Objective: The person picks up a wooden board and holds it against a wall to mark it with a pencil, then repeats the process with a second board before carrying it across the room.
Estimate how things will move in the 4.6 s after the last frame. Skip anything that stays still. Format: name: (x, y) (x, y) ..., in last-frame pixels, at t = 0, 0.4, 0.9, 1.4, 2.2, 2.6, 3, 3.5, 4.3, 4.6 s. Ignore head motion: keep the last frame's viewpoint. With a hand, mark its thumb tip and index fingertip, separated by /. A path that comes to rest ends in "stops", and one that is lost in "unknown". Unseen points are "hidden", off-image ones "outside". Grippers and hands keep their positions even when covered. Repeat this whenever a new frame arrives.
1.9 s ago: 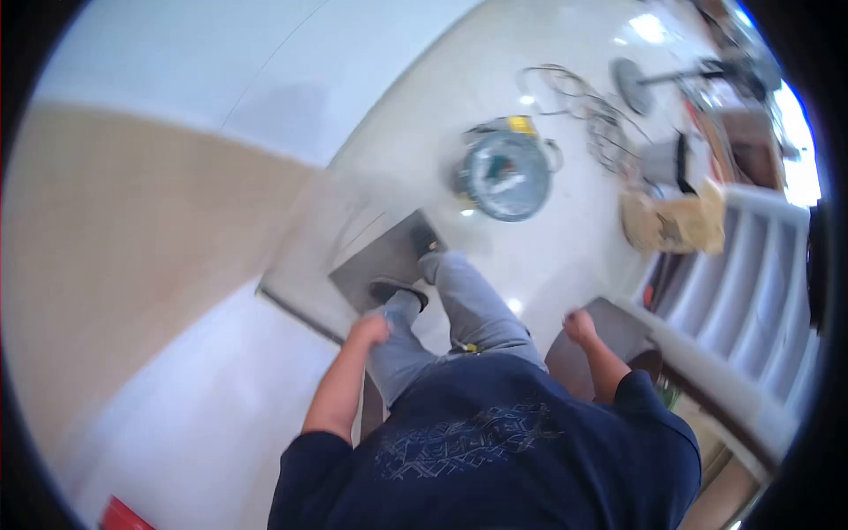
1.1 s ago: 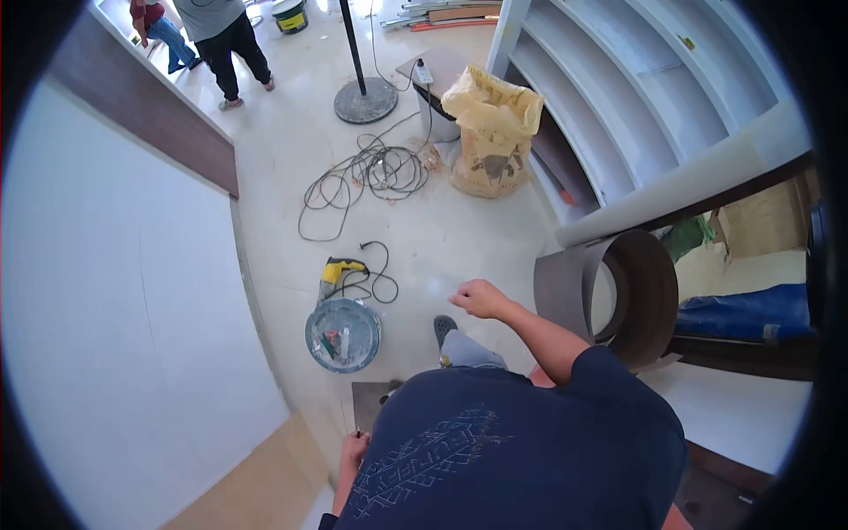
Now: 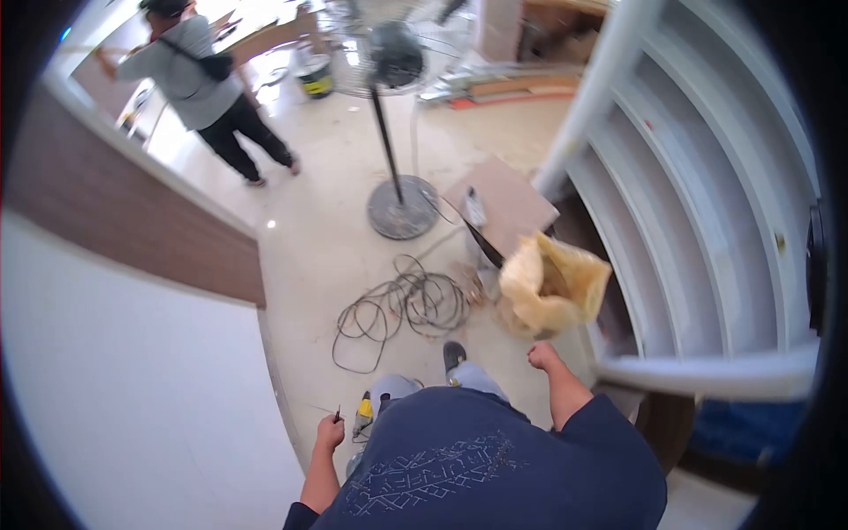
yellow and black pencil: (337, 415) (312, 394) (215, 262) (219, 238) (233, 163) (269, 106) (292, 83) (315, 32) (351, 17) (360, 4)
left hand: (341, 419)/(340, 422) (310, 389)/(317, 404) (220, 261)/(220, 268) (224, 234)/(223, 245) (234, 161)/(232, 168) (268, 105)/(268, 111) (294, 80)/(291, 87) (318, 29)/(315, 36) (354, 15)/(352, 19) (362, 2)/(359, 6)
right hand: (528, 358)/(527, 357) (419, 257)/(422, 258) (342, 190)/(352, 196) (298, 159)/(309, 163) (350, 113)/(352, 114) (382, 79)/(383, 81) (380, 52)/(381, 54) (403, 36)/(402, 37) outside/(419, 1) outside

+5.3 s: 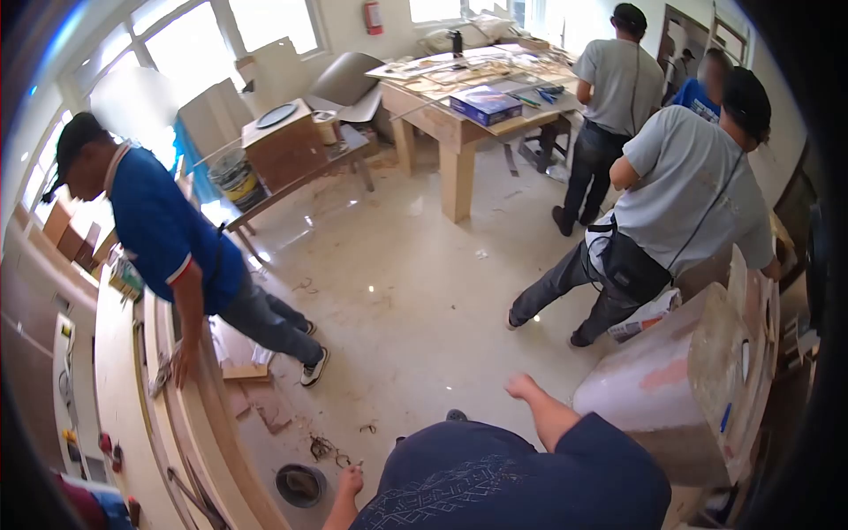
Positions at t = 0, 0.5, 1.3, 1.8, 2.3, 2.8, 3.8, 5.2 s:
yellow and black pencil: (359, 465) (359, 295) (325, 177) (279, 169) (250, 164) (234, 169) (278, 134) (377, 162)
left hand: (358, 469)/(359, 467) (356, 301)/(360, 299) (320, 180)/(323, 186) (274, 177)/(278, 180) (249, 165)/(252, 168) (230, 175)/(234, 177) (273, 138)/(273, 143) (378, 157)/(380, 160)
right hand: (507, 389)/(511, 390) (363, 287)/(364, 290) (329, 170)/(334, 173) (284, 156)/(287, 159) (251, 158)/(250, 163) (237, 160)/(237, 163) (283, 127)/(285, 129) (374, 161)/(379, 165)

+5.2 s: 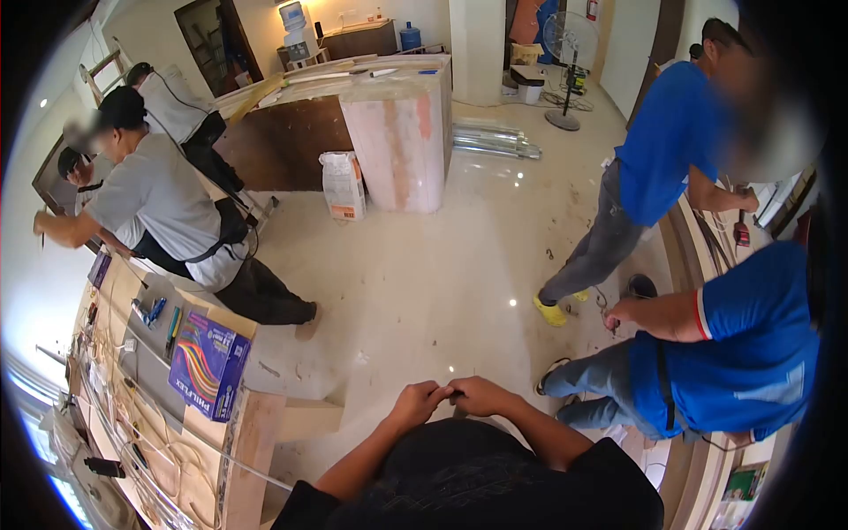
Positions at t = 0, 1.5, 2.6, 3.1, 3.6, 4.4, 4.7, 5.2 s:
yellow and black pencil: (452, 394) (528, 243) (636, 309) (672, 317) (717, 334) (739, 319) (719, 422) (701, 431)
left hand: (449, 389)/(440, 398) (494, 210)/(491, 213) (602, 275)/(601, 276) (623, 273)/(621, 271) (677, 296)/(673, 296) (695, 263)/(691, 272) stops
right hand: (452, 400)/(448, 394) (524, 251)/(522, 246) (634, 303)/(630, 306) (669, 312)/(667, 315) (715, 331)/(717, 335) (737, 314)/(737, 318) (723, 412)/(720, 423) (709, 422)/(699, 438)

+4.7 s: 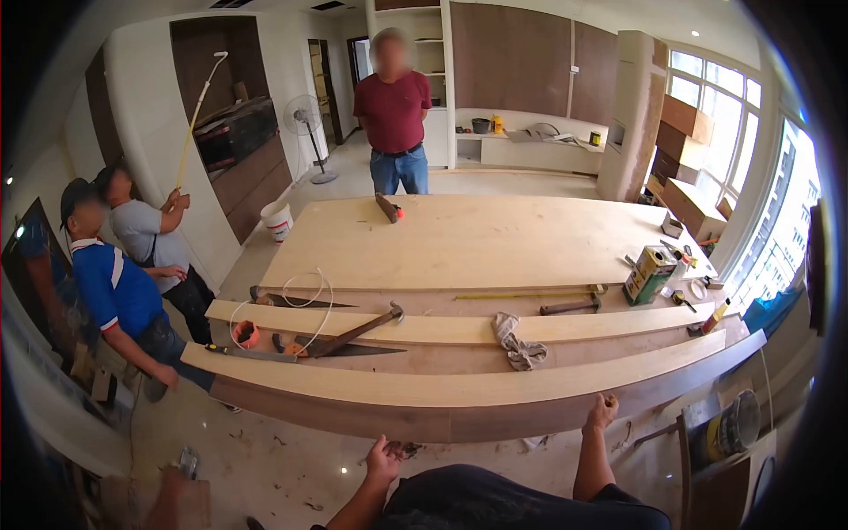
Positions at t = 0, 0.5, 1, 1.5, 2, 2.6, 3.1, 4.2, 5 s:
yellow and black pencil: (608, 400) (609, 425) (603, 433) (625, 428) (587, 392) (455, 414) outside hidden hidden
left hand: (382, 437)/(390, 437) (388, 430)/(393, 431) (391, 430)/(399, 432) (391, 449)/(398, 455) (397, 512)/(392, 514) outside outside unknown
right hand: (599, 396)/(607, 395) (602, 416)/(613, 423) (597, 424)/(594, 429) (618, 419)/(619, 420) (585, 387)/(567, 400) (449, 413)/(438, 416) outside unknown

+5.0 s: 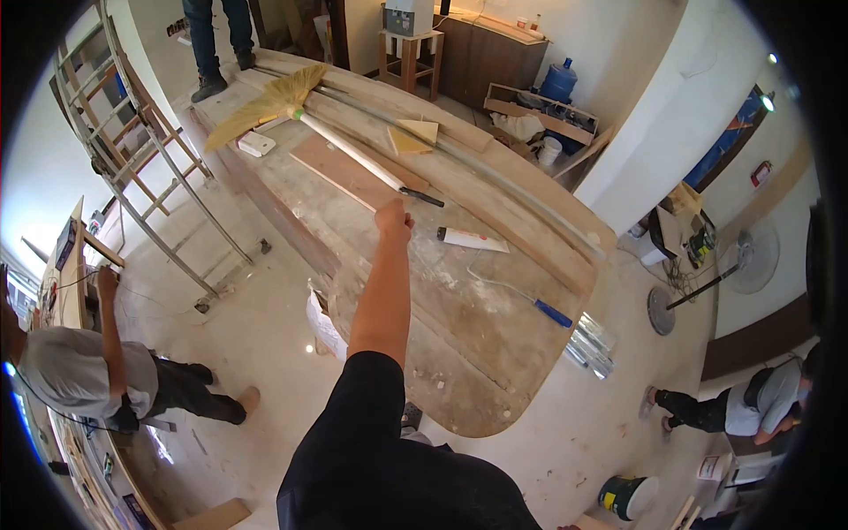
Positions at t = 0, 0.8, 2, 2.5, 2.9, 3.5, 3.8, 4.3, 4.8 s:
yellow and black pencil: hidden hidden hidden hidden outside outside (665, 517) (713, 463) (720, 490)
short rectangular plywood board: (352, 174) (349, 168) (665, 417) (635, 444) (613, 460) (608, 438) (587, 435) (607, 406) (625, 405)
left hand: (399, 199)/(398, 200) (363, 192)/(357, 199) (616, 464)/(608, 461) (629, 489)/(623, 486) (628, 467)/(622, 464) (615, 435)/(614, 427) (592, 436)/(589, 427) (629, 394)/(627, 387) (663, 410)/(663, 404)

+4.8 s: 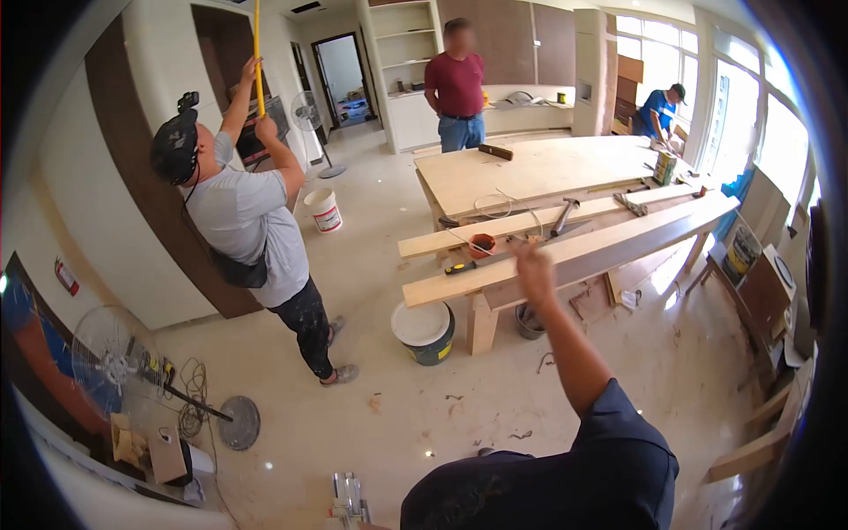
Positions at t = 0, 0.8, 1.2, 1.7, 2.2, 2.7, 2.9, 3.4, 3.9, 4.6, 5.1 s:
yellow and black pencil: (425, 351) (479, 242) (343, 408) (358, 386) (288, 340) (181, 268) (189, 261) (171, 276) (139, 275) (114, 284) (109, 293)
short rectangular plywood board: (403, 529) (371, 504) outside (246, 445) (206, 355) (186, 318) (182, 309) (151, 297) (127, 295) (112, 292) (107, 304)
left hand: (364, 481)/(357, 483) (372, 484)/(366, 488) outside (256, 471)/(255, 475) (203, 366)/(203, 369) (181, 307)/(182, 310) (175, 302)/(176, 305) (145, 311)/(146, 313) (123, 307)/(122, 308) (129, 353)/(130, 355) (115, 344)/(117, 346)
right hand: (511, 250)/(511, 264) (462, 246)/(472, 264) (345, 425)/(343, 424) (356, 394)/(366, 389) (287, 345)/(297, 346) (177, 273)/(181, 278) (186, 267)/(188, 270) (169, 279)/(172, 281) (138, 280)/(138, 278) (113, 286)/(115, 285) (108, 296)/(110, 294)

